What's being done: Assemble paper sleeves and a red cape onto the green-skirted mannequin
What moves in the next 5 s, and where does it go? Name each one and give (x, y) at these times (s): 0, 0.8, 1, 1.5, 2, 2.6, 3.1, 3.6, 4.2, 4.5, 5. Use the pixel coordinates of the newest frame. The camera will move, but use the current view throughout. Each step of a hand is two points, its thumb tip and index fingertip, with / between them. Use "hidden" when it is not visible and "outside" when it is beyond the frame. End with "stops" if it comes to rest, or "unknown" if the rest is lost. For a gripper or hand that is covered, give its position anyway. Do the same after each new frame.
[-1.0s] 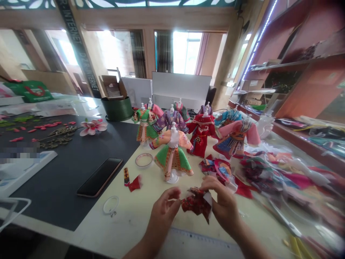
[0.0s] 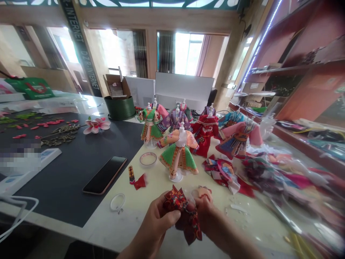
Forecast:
red patterned paper cape: (184, 213) (190, 206) (187, 206) (181, 142) (179, 133) (180, 134) (180, 136) stops
left hand: (182, 211)/(184, 203) (183, 205)/(184, 194) (182, 202)/(182, 198) (175, 131)/(175, 131) (174, 122)/(174, 123) (178, 121)/(177, 123) (181, 124)/(179, 127) (182, 124)/(180, 127) (184, 124)/(180, 125) (185, 125)/(181, 124) (185, 126)/(182, 121)
right hand: (202, 200)/(186, 210) (206, 201)/(204, 202) (209, 198)/(205, 197) (197, 132)/(196, 133) (192, 124)/(193, 128) (187, 122)/(189, 126) (184, 124)/(187, 127) (184, 125)/(187, 128) (185, 124)/(188, 128) (186, 122)/(189, 126) (183, 124)/(186, 126)

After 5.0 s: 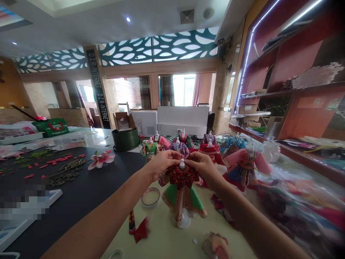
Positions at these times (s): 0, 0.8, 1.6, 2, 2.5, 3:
left hand: (186, 163)/(182, 156) (176, 155)/(175, 156) (185, 169)/(184, 167) (182, 168)/(182, 163) (164, 165)/(167, 163) (157, 183)/(158, 181)
right hand: (184, 161)/(186, 161) (190, 159)/(189, 157) (188, 169)/(185, 169) (194, 165)/(190, 166) (202, 170)/(198, 169) (213, 182)/(209, 181)

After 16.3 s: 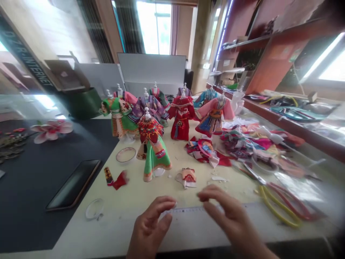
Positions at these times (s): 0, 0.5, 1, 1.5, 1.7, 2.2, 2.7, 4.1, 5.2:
red patterned paper cape: (150, 129) (150, 129) (150, 129) (149, 131) (149, 131) (140, 129) (139, 129) (144, 128) (146, 129)
green-skirted mini mannequin: (153, 146) (153, 146) (153, 146) (153, 149) (153, 148) (144, 148) (144, 148) (146, 149) (147, 147)
right hand: (208, 202)/(201, 199) (175, 200)/(174, 206) (194, 176)/(191, 183) (184, 129)/(184, 134) (183, 129)/(183, 133) (176, 130)/(177, 134) (162, 126)/(162, 130) (157, 127)/(156, 132) (157, 126)/(156, 130)

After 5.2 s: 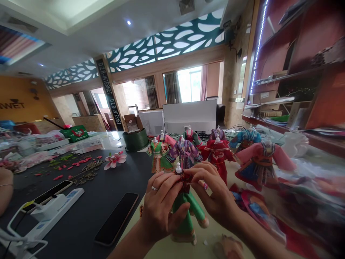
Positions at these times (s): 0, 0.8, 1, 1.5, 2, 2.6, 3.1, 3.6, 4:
left hand: (186, 202)/(185, 183) (182, 198)/(186, 188) (182, 198)/(186, 188) (181, 198)/(187, 189) (179, 198)/(186, 191) (177, 176)/(179, 172) stops
right hand: (195, 182)/(195, 188) (191, 178)/(191, 183) (187, 175)/(189, 181) (185, 174)/(186, 179) (185, 175)/(186, 179) (185, 176)/(185, 180) (186, 175)/(184, 180) (187, 175)/(183, 179) (188, 176)/(181, 177)

